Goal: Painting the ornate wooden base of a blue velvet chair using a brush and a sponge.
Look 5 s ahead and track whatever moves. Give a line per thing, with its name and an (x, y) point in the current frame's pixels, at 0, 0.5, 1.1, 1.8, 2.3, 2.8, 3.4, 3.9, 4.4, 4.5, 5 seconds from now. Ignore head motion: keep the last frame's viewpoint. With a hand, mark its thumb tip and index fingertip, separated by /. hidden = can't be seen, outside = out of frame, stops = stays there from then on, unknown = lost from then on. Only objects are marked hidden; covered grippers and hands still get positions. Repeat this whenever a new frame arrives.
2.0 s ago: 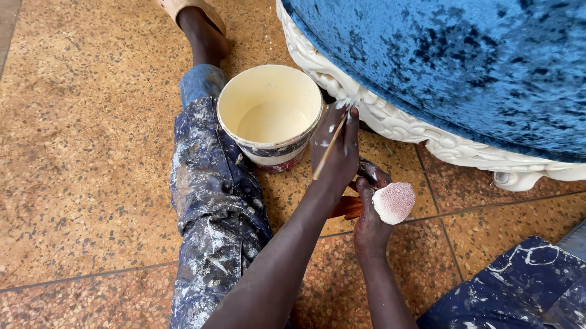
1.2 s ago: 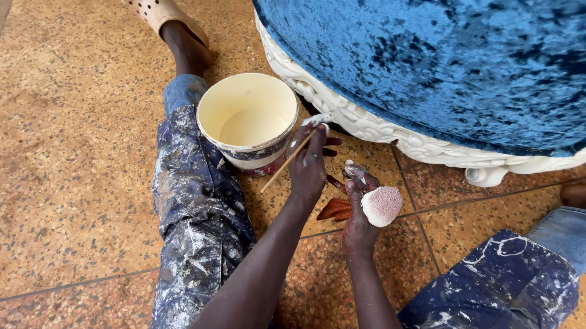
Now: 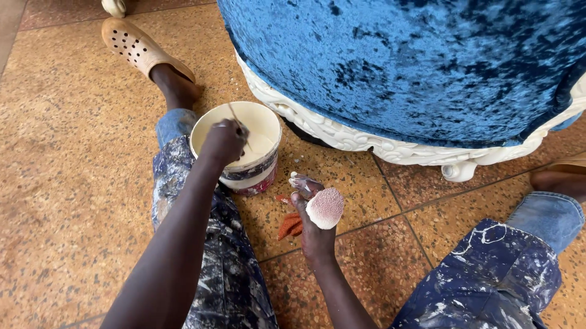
thin wooden paintbrush: (240, 128) (163, 105) (157, 135) (235, 129) (247, 131) (264, 150) (246, 138) (252, 140) (251, 136) (259, 138) (259, 137)
pink-white sponge with orange cloth: (324, 208) (311, 188) (264, 183) (294, 179) (290, 174) (307, 176) (314, 178) stops
plastic paint bucket: (238, 148) (254, 142) (218, 139) (191, 127) stops
left hand: (245, 137)/(244, 142) (193, 122)/(192, 124) (159, 130)/(171, 132) (250, 119)/(259, 118) (261, 119)/(265, 115) (271, 141)/(269, 124) (267, 128)/(271, 120) (270, 128)/(274, 119) (270, 125)/(274, 120) (273, 125)/(277, 118) (269, 126)/(270, 117)
right hand: (289, 190)/(297, 180) (281, 177)/(303, 168) (249, 167)/(243, 177) (268, 163)/(282, 151) (261, 159)/(275, 147) (283, 161)/(291, 146) (287, 163)/(296, 150) (287, 164)/(297, 150) stops

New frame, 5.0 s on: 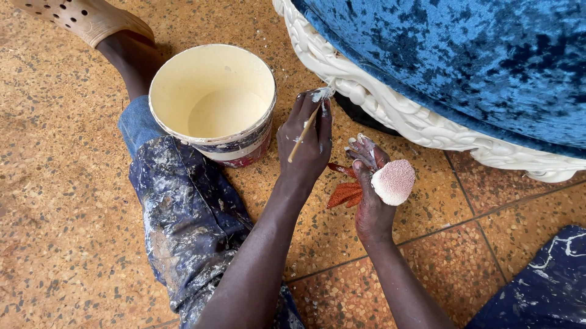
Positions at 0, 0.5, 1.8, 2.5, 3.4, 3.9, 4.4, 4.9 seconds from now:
thin wooden paintbrush: (310, 122) (296, 129) (348, 146) (131, 88) (53, 133) (307, 143) (354, 154) (353, 154)
pink-white sponge with orange cloth: (393, 182) (386, 171) (401, 179) (357, 181) (308, 201) (374, 200) (381, 195) (400, 198)
left hand: (326, 106)/(326, 92) (319, 113)/(321, 102) (362, 131)/(365, 111) (199, 89)/(200, 92) (45, 136)/(79, 132) (339, 122)/(342, 113) (366, 130)/(364, 108) (365, 131)/(364, 110)
right hand: (353, 161)/(365, 141) (350, 153)/(361, 134) (365, 154)/(379, 137) (321, 164)/(332, 141) (280, 182)/(288, 151) (353, 179)/(374, 146) (360, 184)/(383, 146) (377, 171)/(408, 141)

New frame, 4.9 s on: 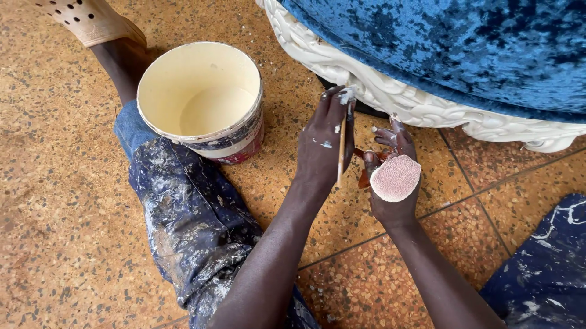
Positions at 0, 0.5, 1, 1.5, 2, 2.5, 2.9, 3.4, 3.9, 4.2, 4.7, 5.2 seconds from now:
thin wooden paintbrush: (343, 137) (339, 139) (324, 131) (281, 104) (292, 121) (292, 117) (296, 119) (298, 118) (289, 122) (81, 69) (157, 46) (26, 123)
pink-white sponge with orange cloth: (395, 178) (395, 177) (392, 174) (387, 173) (384, 173) (382, 174) (383, 172) (383, 173) (380, 173) (300, 168) (248, 178) (263, 175)
left hand: (353, 113)/(350, 91) (350, 116)/(350, 95) (338, 106)/(339, 89) (304, 91)/(309, 85) (313, 94)/(317, 85) (305, 94)/(309, 86) (309, 92)/(314, 85) (321, 93)/(325, 83) (306, 98)/(308, 94) (131, 64)/(151, 83) (178, 73)/(177, 78) (30, 110)/(63, 117)
right hand: (369, 153)/(398, 119) (364, 151)/(377, 132) (366, 151)/(371, 138) (358, 146)/(360, 138) (354, 146)/(356, 139) (351, 145)/(352, 142) (351, 145)/(352, 140) (353, 146)/(352, 139) (348, 146)/(351, 139) (269, 148)/(276, 131) (214, 164)/(211, 128) (225, 168)/(227, 136)

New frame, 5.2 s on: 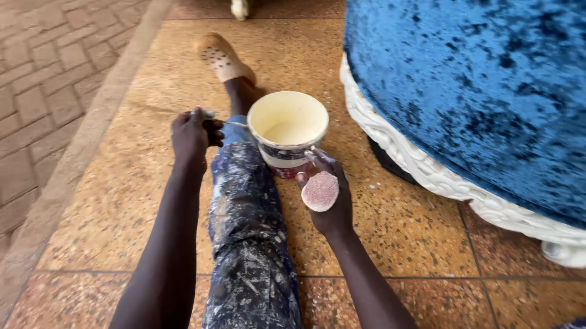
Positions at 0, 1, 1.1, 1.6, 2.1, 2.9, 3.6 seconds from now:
thin wooden paintbrush: (192, 115) (330, 150) (337, 151) (342, 156) (342, 159) (345, 158) (360, 167)
pink-white sponge with orange cloth: (320, 192) (403, 232) (404, 235) (402, 235) (402, 232) (402, 233) (407, 236)
left hand: (199, 109)/(210, 118) (357, 140)/(365, 139) (357, 142)/(364, 141) (362, 146)/(369, 144) (366, 147)/(374, 143) (364, 147)/(374, 145) (386, 159)/(391, 158)
right hand: (296, 179)/(306, 157) (380, 206)/(392, 194) (380, 206)/(391, 193) (380, 206)/(391, 192) (381, 204)/(391, 191) (381, 204)/(389, 190) (386, 207)/(397, 192)

